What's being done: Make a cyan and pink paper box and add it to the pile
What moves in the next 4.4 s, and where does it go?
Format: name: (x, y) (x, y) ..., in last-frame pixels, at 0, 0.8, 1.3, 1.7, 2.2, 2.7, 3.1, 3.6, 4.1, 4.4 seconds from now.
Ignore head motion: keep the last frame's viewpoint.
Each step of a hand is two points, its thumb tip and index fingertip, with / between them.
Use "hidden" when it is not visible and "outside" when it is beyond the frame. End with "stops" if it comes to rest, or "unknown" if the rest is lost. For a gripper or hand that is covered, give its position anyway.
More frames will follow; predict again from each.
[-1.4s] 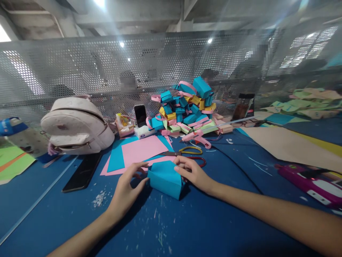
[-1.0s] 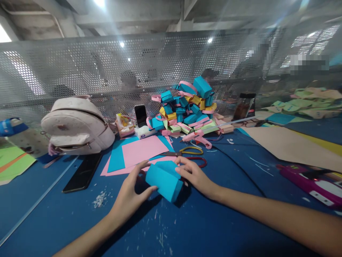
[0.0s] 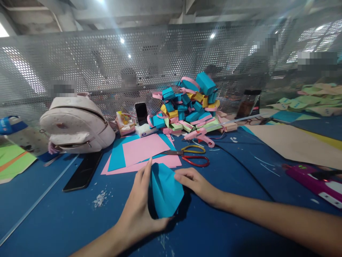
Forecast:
cyan paper box: (166, 191) (161, 183) (161, 189) (170, 193) (170, 196) (171, 209) (170, 215) (171, 215) (169, 203) (168, 203)
left hand: (168, 209)/(151, 161) (166, 204)/(144, 158) (167, 210)/(144, 160) (170, 230)/(150, 163) (152, 197)/(161, 181) (158, 188)/(158, 197) (163, 193)/(159, 195) (156, 192)/(165, 196) (150, 193)/(157, 195) (148, 192)/(149, 198)
right hand: (173, 175)/(184, 188) (173, 175)/(170, 168) (171, 179)/(162, 170) (174, 187)/(168, 159) (174, 177)/(170, 175) (170, 192)/(169, 188) (168, 195)/(167, 188) (176, 193)/(172, 195) (184, 189)/(180, 189) (191, 188)/(187, 191)

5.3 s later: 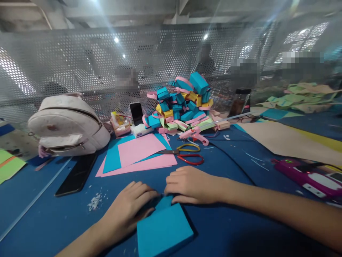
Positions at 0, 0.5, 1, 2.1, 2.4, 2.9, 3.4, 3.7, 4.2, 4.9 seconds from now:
cyan paper box: (164, 227) (162, 208) (161, 194) (160, 192) (158, 192) (159, 190) (160, 191) (159, 192) (157, 194) (157, 189)
left hand: (152, 205)/(161, 195) (146, 199)/(152, 183) (152, 222)/(161, 197) (153, 218)/(164, 196) (151, 213)/(159, 191) (151, 210)/(166, 201) (153, 214)/(166, 200) (154, 217)/(156, 209) (147, 223)/(153, 211) (149, 211)/(151, 208)
right hand: (172, 201)/(170, 194) (170, 174)/(164, 177) (174, 171)/(164, 175) (167, 185)/(155, 168) (167, 182)/(156, 166) (167, 175)/(158, 169) (167, 173)/(161, 166) (168, 182)/(157, 177) (168, 183)/(161, 178) (166, 193)/(157, 170)

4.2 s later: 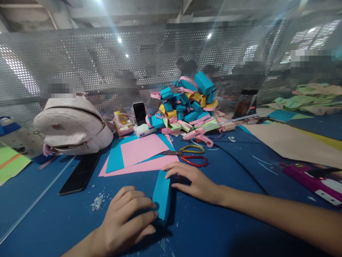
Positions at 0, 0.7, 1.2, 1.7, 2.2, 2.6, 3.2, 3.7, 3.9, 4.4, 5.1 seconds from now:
cyan paper box: (162, 196) (162, 191) (165, 191) (159, 186) (168, 158) (170, 145) stops
left hand: (153, 227)/(158, 214) (154, 214)/(156, 211) (151, 207)/(165, 189) (137, 181)/(145, 167) (135, 178)/(138, 168) (132, 176)/(137, 169) (134, 178)/(138, 167) (134, 177)/(137, 164) (131, 175)/(135, 168) (131, 173)/(132, 160) (120, 160)/(129, 155)
right hand: (173, 185)/(166, 180) (171, 195)/(161, 172) (171, 196)/(164, 181) (171, 185)/(167, 171) (180, 158)/(178, 147) (182, 155)/(178, 146) (183, 159)/(174, 155) (182, 160)/(173, 160) stops

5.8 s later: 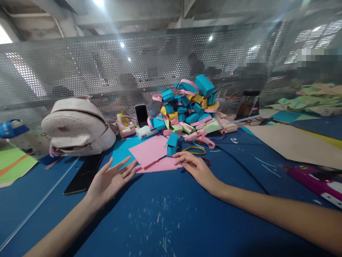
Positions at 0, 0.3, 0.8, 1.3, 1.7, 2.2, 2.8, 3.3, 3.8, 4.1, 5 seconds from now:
pink paper sheet: (150, 151) (151, 153) (145, 151) (139, 171) (140, 175) (149, 184) (164, 197) (161, 193) (156, 188) (156, 188) (159, 189)
left hand: (117, 159)/(130, 157) (124, 161)/(140, 160) (120, 158)/(136, 153) (131, 181)/(136, 165) (132, 181)/(137, 176) (125, 174)/(138, 199) (137, 233)/(149, 228) (151, 226)/(156, 221) (147, 219)/(158, 210) (145, 222)/(159, 208) (147, 212)/(153, 218)
right hand: (182, 161)/(176, 166) (181, 161)/(175, 166) (175, 167)/(178, 173) (178, 160)/(173, 158) (176, 183)/(167, 158) (181, 190)/(171, 191) (186, 211)/(192, 215) (187, 207)/(189, 209) (183, 212)/(178, 203) (182, 217)/(175, 205) (184, 201)/(186, 204)

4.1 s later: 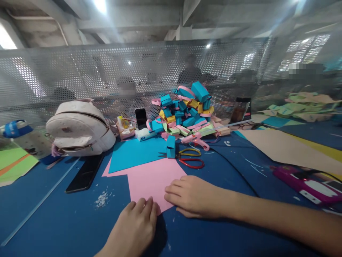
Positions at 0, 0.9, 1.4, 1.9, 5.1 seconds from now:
pink paper sheet: (154, 184) (157, 184) (159, 187) (160, 190) (157, 184)
left hand: (143, 215)/(156, 203) (146, 205)/(151, 211) (146, 193)/(144, 205) (148, 202)/(146, 211) (152, 210)/(169, 204)
right hand: (177, 210)/(171, 200) (179, 196)/(181, 199) (178, 192)/(185, 196) (181, 197)/(187, 201) (176, 194)/(180, 195)

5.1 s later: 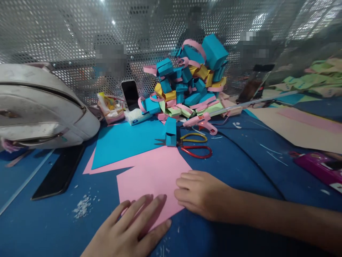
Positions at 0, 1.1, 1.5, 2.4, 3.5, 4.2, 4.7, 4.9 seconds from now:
pink paper sheet: (153, 189) (155, 210) (157, 205) (151, 190) (158, 208) (148, 210) (143, 206) (142, 206)
left hand: (148, 234)/(172, 221) outside outside (140, 225)/(167, 216) outside outside outside outside
right hand: (179, 201)/(185, 202) (182, 242)/(165, 239) (213, 217)/(194, 216) (180, 204)/(171, 207) (216, 231)/(197, 220) outside/(154, 254) outside outside

